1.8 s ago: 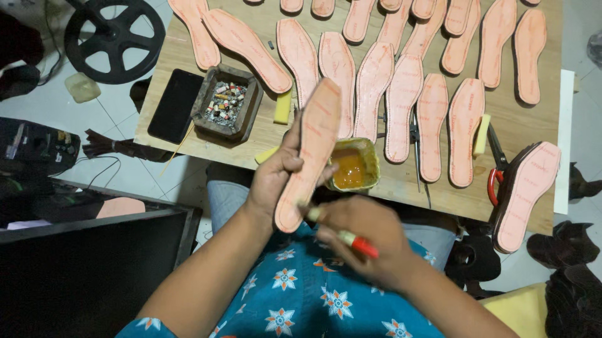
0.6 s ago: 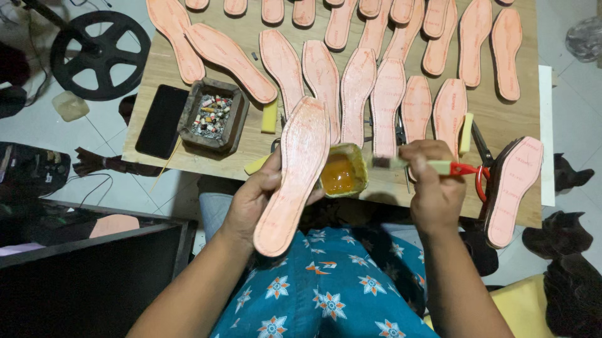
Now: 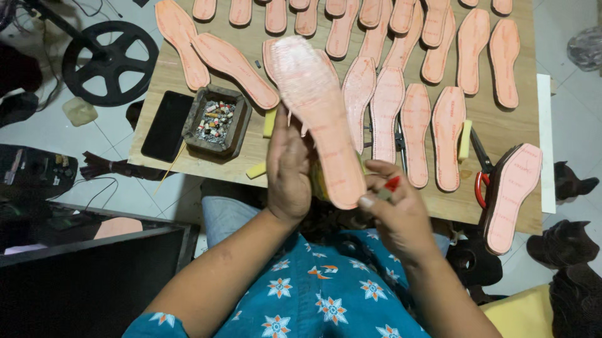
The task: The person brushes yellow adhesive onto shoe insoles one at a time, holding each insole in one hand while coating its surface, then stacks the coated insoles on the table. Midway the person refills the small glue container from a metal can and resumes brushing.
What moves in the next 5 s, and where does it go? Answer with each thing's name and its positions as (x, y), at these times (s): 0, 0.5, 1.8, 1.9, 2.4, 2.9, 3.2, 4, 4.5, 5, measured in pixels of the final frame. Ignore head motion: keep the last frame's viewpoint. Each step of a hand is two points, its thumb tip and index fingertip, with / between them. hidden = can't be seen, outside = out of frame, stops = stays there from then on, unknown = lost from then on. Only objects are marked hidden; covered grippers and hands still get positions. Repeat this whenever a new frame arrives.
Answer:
red-tipped glue brush: (387, 189) (503, 153) (476, 67) (484, 69) (556, 198) (515, 240) (553, 251) (372, 179) (386, 176) (422, 181)
pink insole: (320, 122) (473, 79) (506, 46) (508, 43) (506, 63) stops
stack of pink insoles: (511, 197) (511, 197) (511, 197) (511, 197) (534, 183) (520, 197) (550, 185) (256, 195) (271, 194) (321, 191)
pink insole: (514, 197) (514, 197) (514, 197) (514, 197) (536, 183) (522, 197) (553, 186) (259, 195) (277, 194) (330, 192)
small yellow stick: (257, 170) hidden hidden hidden hidden hidden (311, 154) (287, 157) stops
left hand: (291, 138)/(293, 106) (284, 159)/(285, 149) (296, 156)/(289, 153) (297, 156)/(289, 154) (295, 154)/(290, 152) (295, 158)/(295, 151) (295, 163)/(281, 140) (252, 216)/(275, 194) (273, 215)/(277, 183) (316, 227)/(318, 172)
right hand: (364, 201)/(368, 166) (481, 143)/(497, 131) (489, 35)/(483, 38) (499, 34)/(490, 38) (533, 186)/(538, 193) (497, 228)/(497, 230) (524, 235)/(526, 223) (370, 188)/(370, 173) (385, 192)/(384, 174) (411, 181)/(411, 161)

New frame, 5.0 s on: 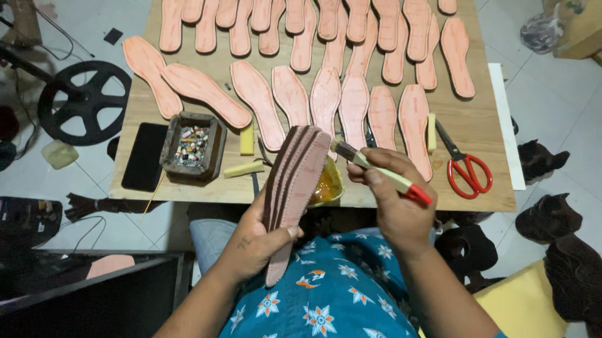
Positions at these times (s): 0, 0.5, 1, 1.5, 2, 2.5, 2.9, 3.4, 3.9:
red-tipped glue brush: (384, 175) (386, 158) (351, 193) (331, 178) (361, 195) (376, 151) (342, 193) (319, 243) (323, 183)
stack of pink insoles: (292, 197) (285, 200) (276, 202) (254, 198) (259, 191) (291, 200) (288, 190) (270, 171) (248, 173)
pink insole: (300, 197) (292, 200) (281, 202) (259, 198) (268, 191) (301, 200) (298, 190) (279, 170) (256, 169)
left hand: (294, 233)/(291, 180) (284, 230)/(286, 188) (271, 223)/(284, 196) (243, 212)/(257, 187) (254, 213)/(261, 183) (283, 232)/(292, 191) (278, 212)/(288, 180) (260, 184)/(269, 160) (241, 191)/(249, 159)
right hand: (374, 176)/(372, 158) (377, 151)/(371, 143) (337, 197)/(335, 185) (324, 185)/(327, 176) (354, 202)/(355, 193) (364, 154)/(365, 143) (334, 203)/(333, 188) (311, 259)/(305, 242) (316, 191)/(321, 181)

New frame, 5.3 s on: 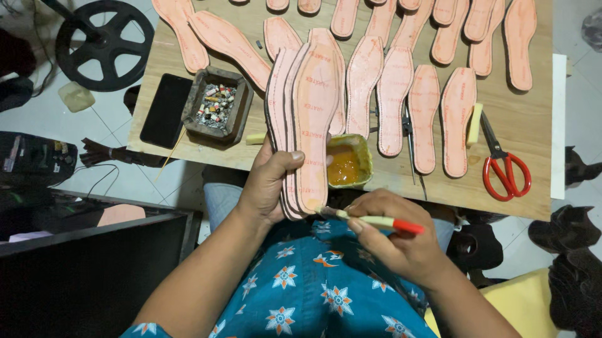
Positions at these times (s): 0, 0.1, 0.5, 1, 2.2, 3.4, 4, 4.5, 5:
red-tipped glue brush: (372, 221) (376, 204) (409, 145) (409, 144) (389, 170) (417, 178) (513, 203) (524, 209) (462, 186)
stack of pink insoles: (304, 127) (310, 134) (321, 157) (323, 163) (319, 154) (335, 115) (291, 139) (263, 131) (272, 149)
pink insole: (314, 122) (322, 134) (330, 157) (331, 164) (328, 155) (369, 99) (515, 135) (516, 144) (516, 144)
left hand: (300, 158)/(306, 121) (305, 164)/(312, 126) (307, 186)/(320, 144) (307, 192)/(323, 155) (303, 180)/(323, 145) (357, 150)/(350, 130) (291, 154)/(295, 133) (262, 149)/(273, 139) (276, 159)/(283, 152)
right hand: (355, 225)/(355, 213) (358, 213)/(358, 199) (394, 142)/(399, 132) (397, 146)/(404, 132) (374, 176)/(375, 168) (400, 191)/(389, 175) (513, 182)/(510, 176) (516, 195)/(517, 194) (453, 186)/(457, 165)

